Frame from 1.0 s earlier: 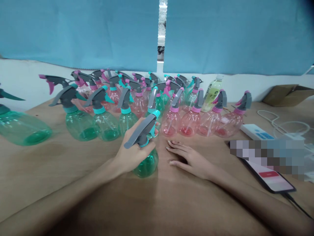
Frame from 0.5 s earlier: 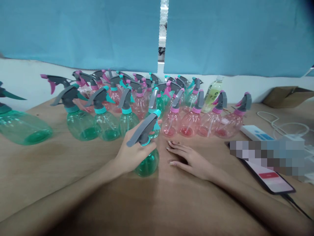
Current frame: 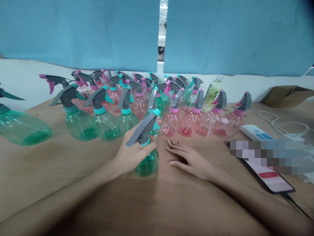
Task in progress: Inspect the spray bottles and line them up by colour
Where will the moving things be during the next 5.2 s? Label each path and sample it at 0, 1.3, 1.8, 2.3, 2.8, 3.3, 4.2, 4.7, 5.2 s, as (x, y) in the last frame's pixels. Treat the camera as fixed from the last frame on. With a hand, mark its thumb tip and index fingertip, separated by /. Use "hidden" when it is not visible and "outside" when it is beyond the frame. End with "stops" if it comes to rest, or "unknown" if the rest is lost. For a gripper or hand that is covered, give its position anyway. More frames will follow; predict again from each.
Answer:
left hand: (153, 140)/(157, 130) (154, 140)/(156, 141) (152, 140)/(157, 131) (153, 140)/(157, 126) (152, 140)/(156, 134) (152, 139)/(155, 138) (153, 140)/(156, 134) stops

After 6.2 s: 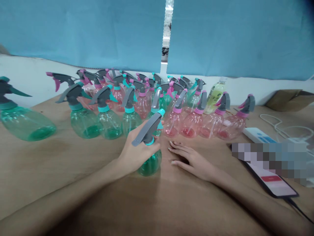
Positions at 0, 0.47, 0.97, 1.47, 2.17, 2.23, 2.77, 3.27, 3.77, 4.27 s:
green spray bottle with grey and teal trigger: (149, 155) (149, 155) (148, 153) (130, 160) (57, 136) (61, 134) (67, 125) (55, 126) (54, 120) (54, 120)
green spray bottle with grey and teal trigger: (84, 119) (84, 119) (84, 119) (84, 119) (85, 127) (87, 127) (89, 126) (81, 137) (100, 176) (149, 175)
left hand: (159, 139)/(160, 131) (163, 139)/(161, 117) (167, 153)/(151, 112) (131, 179)/(124, 147) (47, 145)/(36, 132) (49, 143)/(39, 129) (59, 132)/(49, 121) (40, 140)/(40, 129) (97, 166)/(90, 126) (163, 154)/(170, 141)
right hand: (174, 165)/(168, 149) (174, 165)/(168, 149) (173, 165)/(168, 149) (155, 147)/(154, 143) (65, 132)/(87, 109) (66, 130)/(88, 108) (67, 127)/(87, 109) (54, 141)/(76, 124) (84, 192)/(102, 165) (172, 182)/(171, 162)

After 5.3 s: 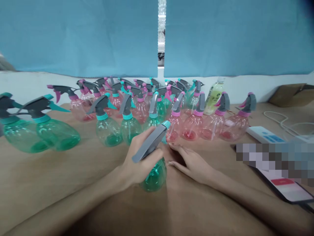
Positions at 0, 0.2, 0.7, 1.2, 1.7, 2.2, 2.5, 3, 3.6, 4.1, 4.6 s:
left hand: (160, 149)/(156, 149) (160, 150)/(158, 149) (162, 147)/(165, 136) (166, 146)/(166, 129) (165, 146)/(168, 132) (165, 145)/(169, 132) (165, 146)/(168, 132) (164, 148)/(167, 134) (165, 151)/(165, 143) (161, 147)/(163, 135) (161, 146)/(164, 137)

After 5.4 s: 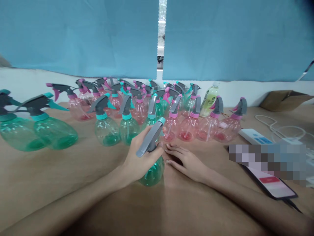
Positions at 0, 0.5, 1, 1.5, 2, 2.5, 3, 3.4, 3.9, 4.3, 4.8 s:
left hand: (159, 145)/(162, 139) (160, 145)/(163, 140) (161, 144)/(161, 139) (160, 145)/(161, 137) (160, 145)/(162, 141) (159, 146)/(161, 139) (160, 144)/(163, 132) (160, 146)/(164, 132) (162, 146)/(164, 129) stops

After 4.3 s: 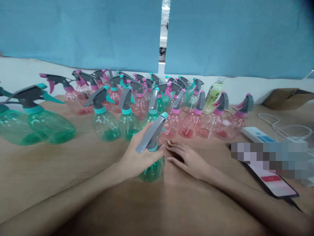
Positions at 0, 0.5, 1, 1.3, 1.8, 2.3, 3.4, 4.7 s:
left hand: (160, 145)/(165, 126) (166, 144)/(167, 125) (165, 144)/(167, 127) (163, 145)/(165, 129) (163, 143)/(164, 136) (160, 146)/(165, 133) (162, 145)/(165, 128) (164, 145)/(165, 130)

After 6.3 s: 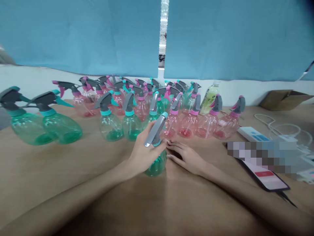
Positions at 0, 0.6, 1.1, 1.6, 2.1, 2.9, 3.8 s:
green spray bottle with grey and teal trigger: (155, 156) (119, 169) (61, 180) (45, 160) (70, 139) (74, 131) (73, 131)
left hand: (165, 140)/(164, 124) (135, 149)/(134, 133) unknown
right hand: (169, 158)/(165, 146) (155, 169)/(149, 154) (66, 204)/(81, 158) (46, 175)/(68, 145) (62, 148)/(87, 127) (75, 139)/(87, 118) (99, 128)/(115, 115)

